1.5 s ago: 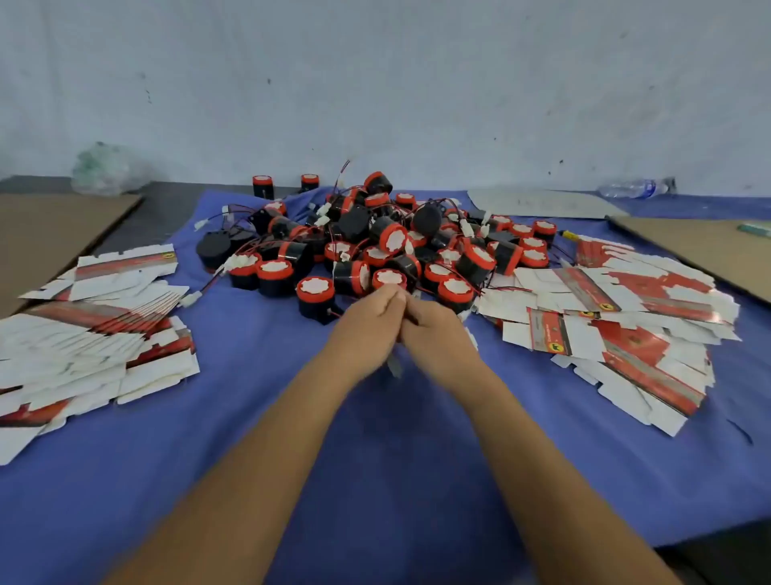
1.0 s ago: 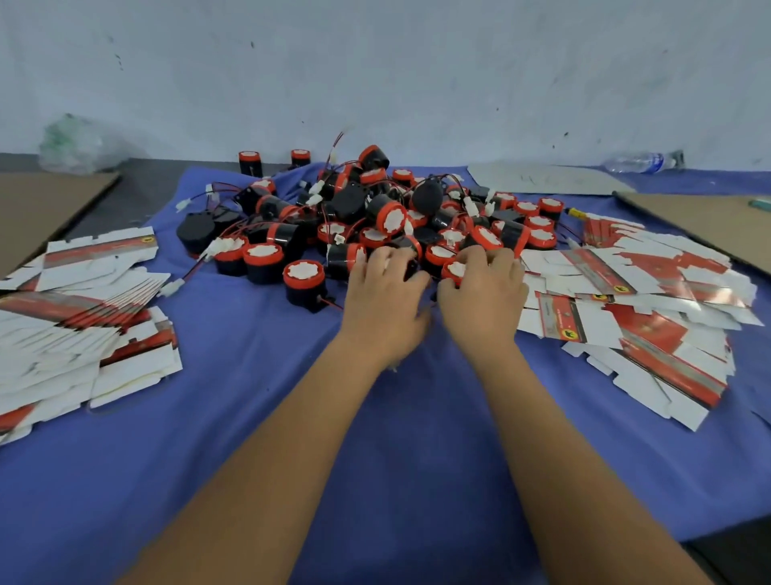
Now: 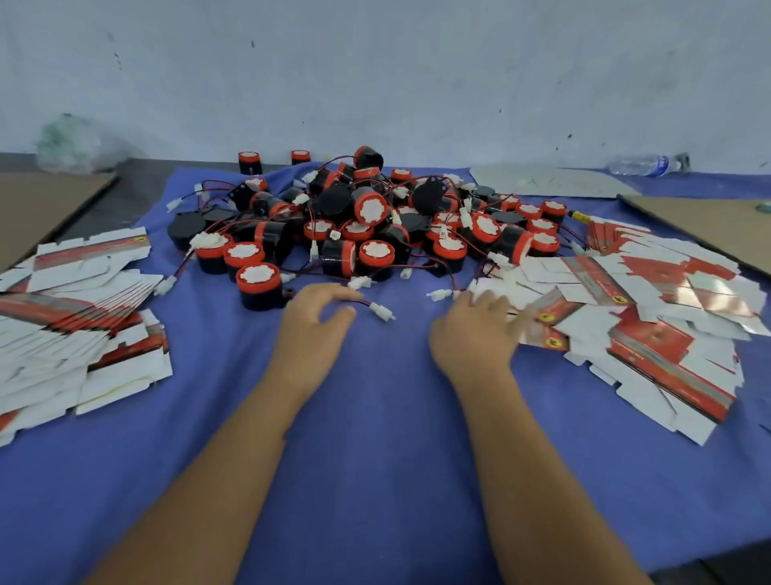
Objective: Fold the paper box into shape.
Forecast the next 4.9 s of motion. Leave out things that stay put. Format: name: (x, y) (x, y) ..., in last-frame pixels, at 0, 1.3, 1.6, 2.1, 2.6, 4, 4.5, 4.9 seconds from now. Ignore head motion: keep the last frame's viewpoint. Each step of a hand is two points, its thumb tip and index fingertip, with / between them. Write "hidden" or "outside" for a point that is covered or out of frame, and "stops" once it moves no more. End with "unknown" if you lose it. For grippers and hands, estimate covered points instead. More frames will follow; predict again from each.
red and white paper box: (516, 302) (367, 330) (348, 318) (318, 312) (337, 298) (336, 309) (340, 311) (331, 311)
left hand: (351, 305)/(367, 297) (397, 360)/(371, 298) (367, 335)/(356, 287) (278, 267)/(275, 251) (303, 268)/(297, 236) (322, 277)/(328, 256) (323, 275)/(339, 256) (308, 279)/(324, 254)
right hand: (449, 316)/(469, 303) (393, 317)/(386, 281) (352, 337)/(354, 275) (327, 342)/(328, 306) (367, 298)/(382, 322) (359, 293)/(352, 271) (363, 274)/(353, 269) (360, 264)/(340, 258)

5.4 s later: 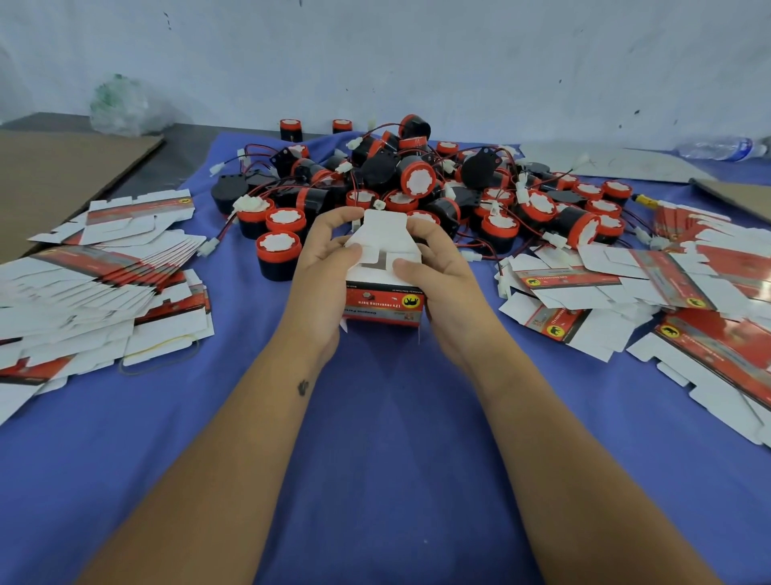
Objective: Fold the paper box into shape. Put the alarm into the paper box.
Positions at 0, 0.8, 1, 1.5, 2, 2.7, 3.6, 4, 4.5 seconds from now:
red and white paper box: (384, 280) (391, 288) (394, 287) (384, 251) (380, 222) (266, 210) (372, 242) (368, 253) (374, 253)
black and red wired alarm: (278, 255) (278, 255) (278, 255) (278, 255) (278, 255) (278, 255) (442, 220) (376, 246) (364, 266)
left hand: (358, 249)/(366, 213) (370, 265)/(384, 251) (379, 273)/(392, 253) (366, 250)/(377, 216) (381, 238)/(371, 233) (265, 214)/(263, 231) (379, 277)/(347, 239) (381, 294)/(361, 243) (378, 294)/(360, 253)
right hand: (391, 264)/(390, 221) (401, 274)/(397, 253) (407, 280)/(405, 242) (444, 220)/(401, 233) (437, 250)/(469, 184) (343, 298)/(361, 222) (461, 213)/(467, 207) (369, 267)/(393, 220) (364, 264)/(371, 256)

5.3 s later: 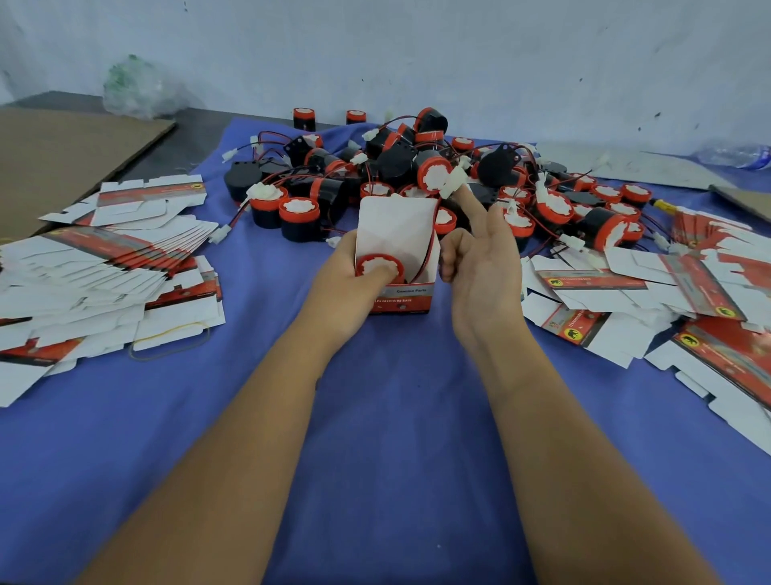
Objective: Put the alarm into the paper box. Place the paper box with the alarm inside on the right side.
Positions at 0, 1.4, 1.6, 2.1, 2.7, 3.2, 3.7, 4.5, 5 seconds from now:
red and white paper box: (398, 271) (388, 263) (394, 262) (389, 267) (388, 282) (393, 277) (399, 276) (404, 273) (593, 282)
left hand: (392, 261)/(383, 227) (377, 256)/(362, 212) (384, 255)/(368, 207) (381, 244)/(382, 219) (353, 263)/(379, 241) (385, 283)/(388, 243) (382, 268)/(391, 248) (394, 299)/(392, 265) (624, 314)/(578, 280)
right hand: (484, 207)/(451, 186) (417, 260)/(419, 219) (418, 262)/(431, 224) (406, 258)/(401, 261) (431, 280)/(400, 251) (400, 279)/(399, 249) (412, 265)/(411, 260) (423, 272)/(413, 280) (743, 301)/(764, 292)

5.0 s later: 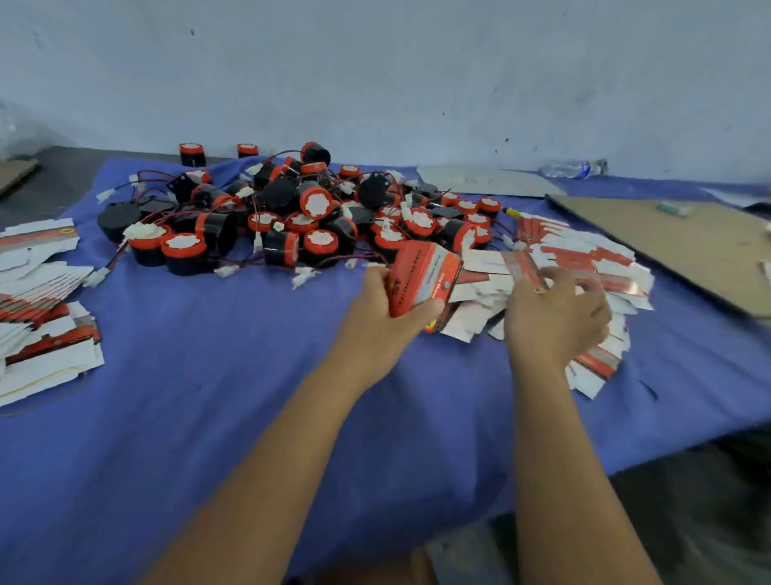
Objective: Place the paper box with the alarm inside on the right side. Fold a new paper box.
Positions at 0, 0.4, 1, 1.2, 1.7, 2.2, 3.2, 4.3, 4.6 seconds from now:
red and white paper box: (422, 280) (492, 300) (386, 242) (359, 222) (417, 255) (364, 227) (507, 292) stops
pile of flat red and white box blanks: (560, 283) (544, 288) (486, 244) (453, 213) (445, 205) (448, 212) (450, 235) stops
left hand: (442, 301)/(414, 280) (504, 323)/(472, 302) (403, 263)/(370, 233) (384, 241)/(344, 218) (408, 276)/(392, 240) (389, 251)/(365, 227) (407, 316)/(408, 299) (303, 275)/(293, 250) (272, 260)/(258, 239)
right hand: (531, 281)/(547, 272) (573, 304)/(597, 313) (466, 224)/(487, 234) (423, 221)/(440, 218) (402, 237)/(398, 229) (402, 224)/(397, 215) (533, 282)/(561, 283) (340, 286)/(333, 261) (335, 304)/(328, 252)

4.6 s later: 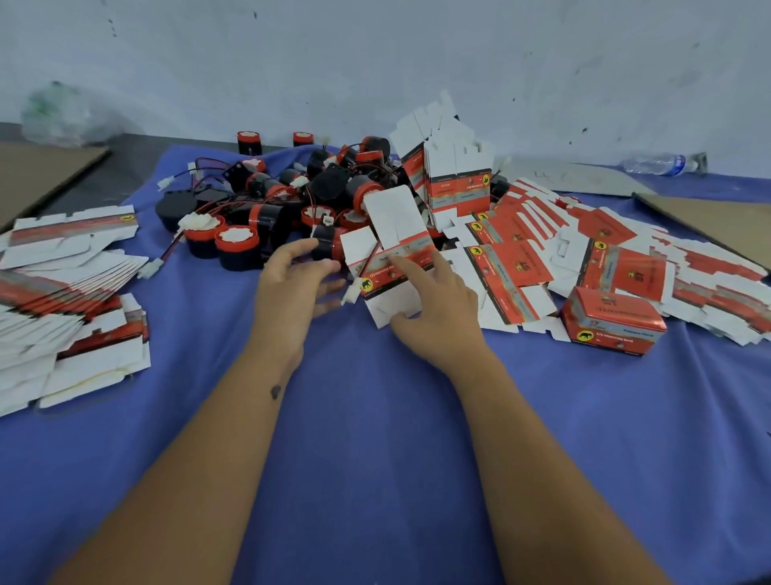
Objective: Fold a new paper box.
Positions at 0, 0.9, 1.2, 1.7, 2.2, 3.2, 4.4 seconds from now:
red and white paper box: (393, 259) (370, 281) (360, 267) (336, 233) (358, 259) (359, 265) (355, 286)
left hand: (330, 261)/(317, 237) (274, 278)/(286, 269) (320, 260)/(330, 232) (350, 254)/(295, 184) (377, 292)/(322, 203) (367, 255)/(331, 223) (329, 268)/(335, 235)
right hand: (396, 313)/(391, 254) (376, 305)/(384, 277) (377, 306)/(388, 254) (384, 271)/(368, 279) (392, 276)/(398, 296) (379, 247)/(377, 235) (364, 278)/(359, 249)

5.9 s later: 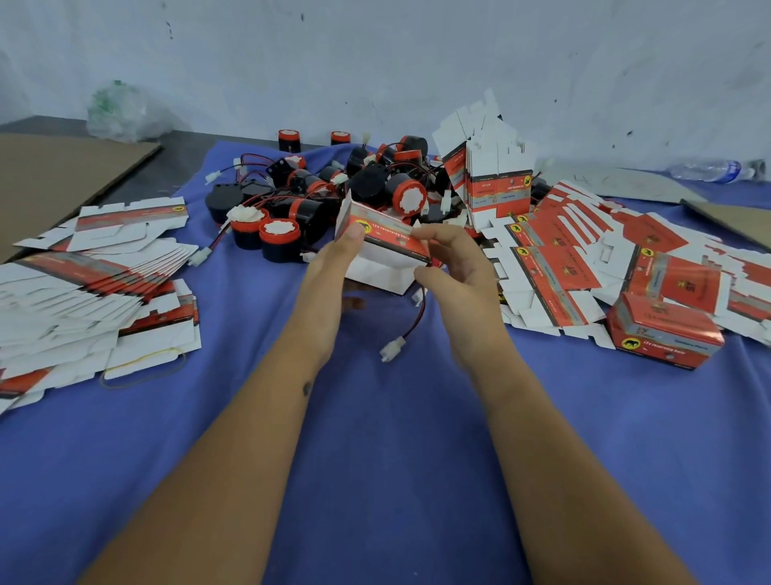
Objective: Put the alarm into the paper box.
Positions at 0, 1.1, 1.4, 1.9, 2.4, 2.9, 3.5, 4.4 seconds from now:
red and white paper box: (383, 245) (378, 250) (372, 253) (375, 275) (378, 278) (371, 278) stops
black and red wired alarm: hidden (436, 266) (435, 266) (477, 232) (365, 266) (363, 279) (350, 276) (353, 278)
left hand: (361, 226)/(377, 230) (368, 301)/(351, 247) (361, 293)/(359, 247) (359, 308)/(362, 268) (368, 309)/(369, 251) (370, 275)/(365, 247) (356, 269)/(350, 248) (361, 268)/(353, 254)
right hand: (418, 277)/(410, 236) (429, 277)/(454, 248) (426, 275)/(459, 244) (484, 262)/(498, 232) (373, 288)/(383, 261) (375, 286)/(380, 289) (410, 256)/(429, 227) (398, 257)/(395, 236)

